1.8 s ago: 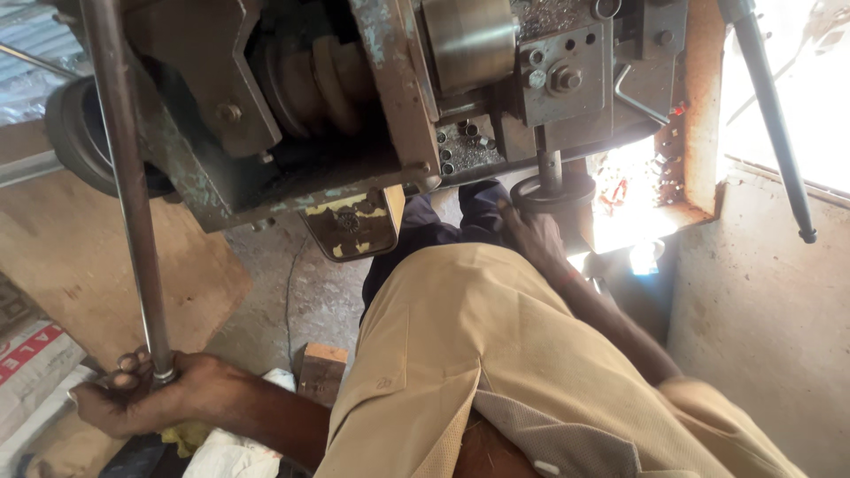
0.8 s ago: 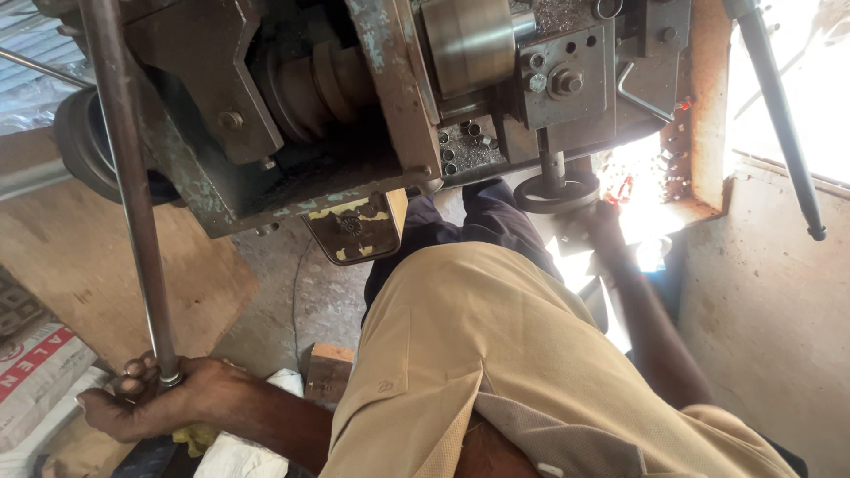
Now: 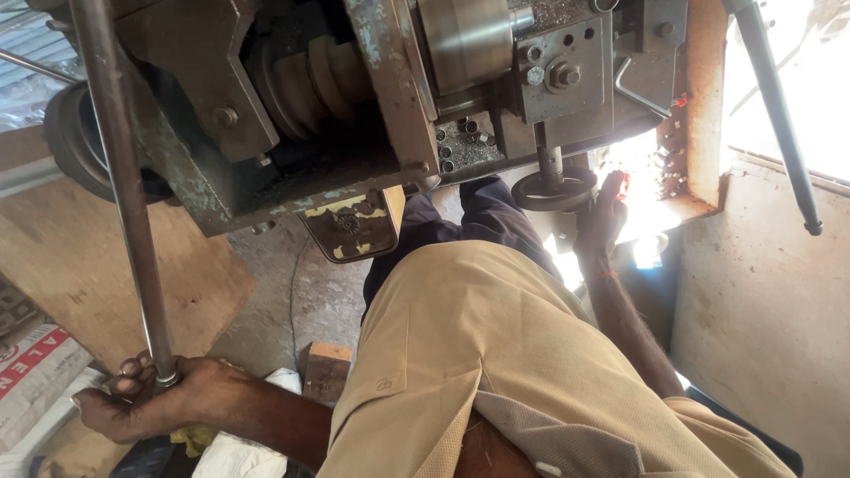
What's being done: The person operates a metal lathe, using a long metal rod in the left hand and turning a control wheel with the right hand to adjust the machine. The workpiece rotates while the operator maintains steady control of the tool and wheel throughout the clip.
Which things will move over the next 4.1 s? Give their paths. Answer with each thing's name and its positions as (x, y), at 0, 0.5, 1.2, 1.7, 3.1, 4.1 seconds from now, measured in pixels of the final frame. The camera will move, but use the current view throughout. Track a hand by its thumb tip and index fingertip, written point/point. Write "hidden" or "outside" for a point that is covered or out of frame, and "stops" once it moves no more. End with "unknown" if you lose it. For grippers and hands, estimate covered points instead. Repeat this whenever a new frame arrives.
right hand: (624, 158)/(578, 185) (519, 182)/(520, 184) (517, 187)/(525, 151) (522, 184)/(524, 177) (529, 212)/(530, 199) (542, 185)/(527, 192)

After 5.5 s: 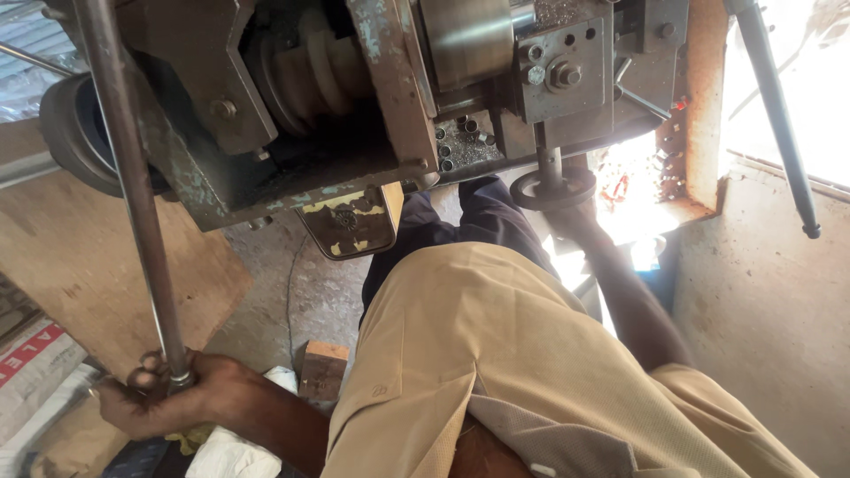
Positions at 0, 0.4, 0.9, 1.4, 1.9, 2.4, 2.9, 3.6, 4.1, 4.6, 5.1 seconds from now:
long steel lever rod: (138, 186) (127, 184) (124, 185) (126, 183) (127, 183) (126, 183) (128, 184) (129, 184) (126, 182) (111, 175) (91, 171)
left hand: (95, 397)/(122, 388) (73, 404)/(105, 389) (76, 404)/(109, 389) (77, 399)/(107, 388) (77, 397)/(108, 388) (77, 402)/(107, 390) (77, 404)/(106, 391) (75, 402)/(106, 391) (73, 407)/(106, 390) (64, 413)/(110, 398) (52, 406)/(88, 392)
right hand: (519, 183)/(530, 140) (544, 196)/(534, 178) (602, 170)/(565, 169) (581, 173)/(565, 177) (546, 201)/(543, 189) (501, 201)/(515, 178) (546, 183)/(531, 189) (630, 157)/(586, 194) (631, 157)/(589, 196) (621, 158)/(584, 196) (492, 202)/(506, 190)

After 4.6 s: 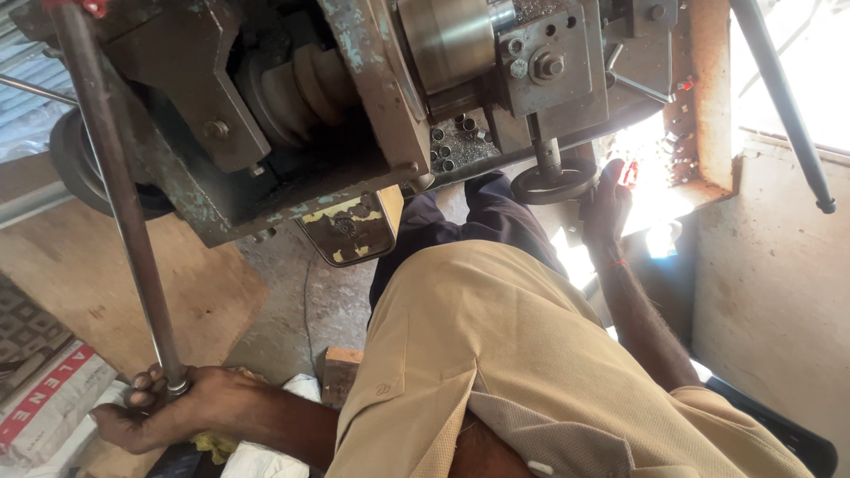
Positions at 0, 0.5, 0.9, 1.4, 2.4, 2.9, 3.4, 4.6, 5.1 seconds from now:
long steel lever rod: (125, 199) (106, 197) (108, 195) (110, 195) (117, 202) (115, 202) (126, 203) (142, 210) (151, 214)
left hand: (94, 428)/(136, 412) (84, 423)/(116, 407) (83, 418)/(119, 406) (88, 422)/(117, 409) (91, 423)/(121, 410) (92, 424)/(125, 409) (95, 425)/(134, 414) (125, 411)/(148, 401) (140, 411)/(160, 402)
right hand: (622, 145)/(588, 186) (495, 199)/(509, 185) (515, 203)/(514, 199) (500, 191)/(504, 189) (615, 155)/(567, 164) (619, 147)/(575, 175) (578, 172)/(549, 192) (537, 186)/(526, 183) (503, 189)/(507, 175)

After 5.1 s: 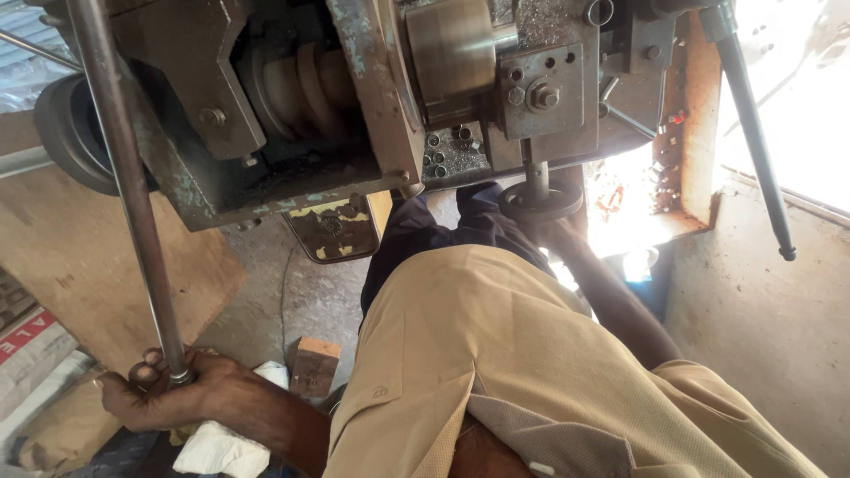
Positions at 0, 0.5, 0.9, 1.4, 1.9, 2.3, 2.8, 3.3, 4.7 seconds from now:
long steel lever rod: (134, 189) (109, 183) (112, 186) (113, 189) (118, 183) (111, 182) (123, 180) stops
left hand: (102, 388)/(123, 380) (48, 400)/(83, 390) (46, 400)/(79, 390) (49, 400)/(88, 392) (60, 395)/(95, 388) (56, 394)/(86, 382) (73, 400)/(98, 381) (59, 395)/(98, 389) (66, 392)/(97, 384)
right hand: (492, 201)/(497, 188) (527, 211)/(527, 190) (522, 209)/(513, 212) (598, 188)/(557, 185) (536, 197)/(520, 209) (541, 212)/(532, 213) (501, 203)/(516, 175) (505, 206)/(507, 198) (522, 206)/(527, 188)

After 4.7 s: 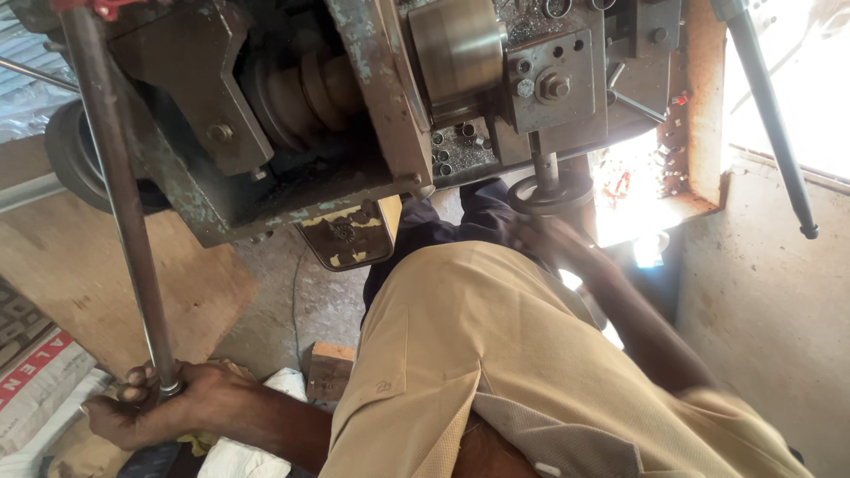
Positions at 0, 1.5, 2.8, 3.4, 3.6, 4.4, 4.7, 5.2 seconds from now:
right hand: (530, 200)/(534, 181) (623, 156)/(576, 194) (525, 204)/(520, 200) (603, 172)/(564, 170) (620, 163)/(566, 180) (556, 195)/(544, 204) (505, 195)/(525, 160) (552, 186)/(544, 179)

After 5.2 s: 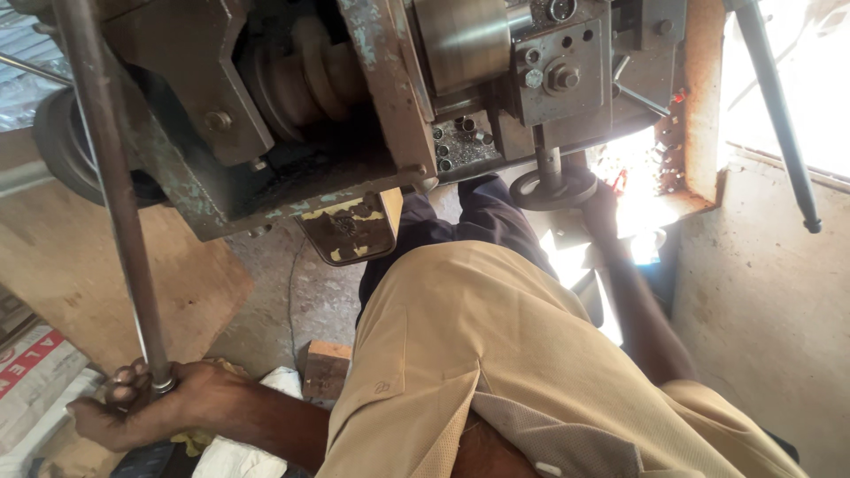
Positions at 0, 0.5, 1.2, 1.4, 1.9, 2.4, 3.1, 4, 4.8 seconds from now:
long steel lever rod: (118, 193) (117, 191) (120, 188) (119, 190) (125, 192) (119, 193) (118, 193) (138, 198) (120, 195)
left hand: (74, 419)/(115, 402) (73, 419)/(120, 408) (75, 418)/(119, 406) (79, 412)/(121, 403) (85, 415)/(119, 403) (75, 415)/(116, 403) (77, 415)/(114, 402) (92, 415)/(120, 401) (78, 418)/(118, 405)
right hand: (553, 181)/(545, 175) (616, 163)/(569, 164) (506, 176)/(510, 182) (557, 186)/(542, 183) (523, 186)/(536, 166) (542, 175)/(539, 183) (622, 155)/(575, 189) (521, 181)/(527, 130) (575, 177)/(551, 168)

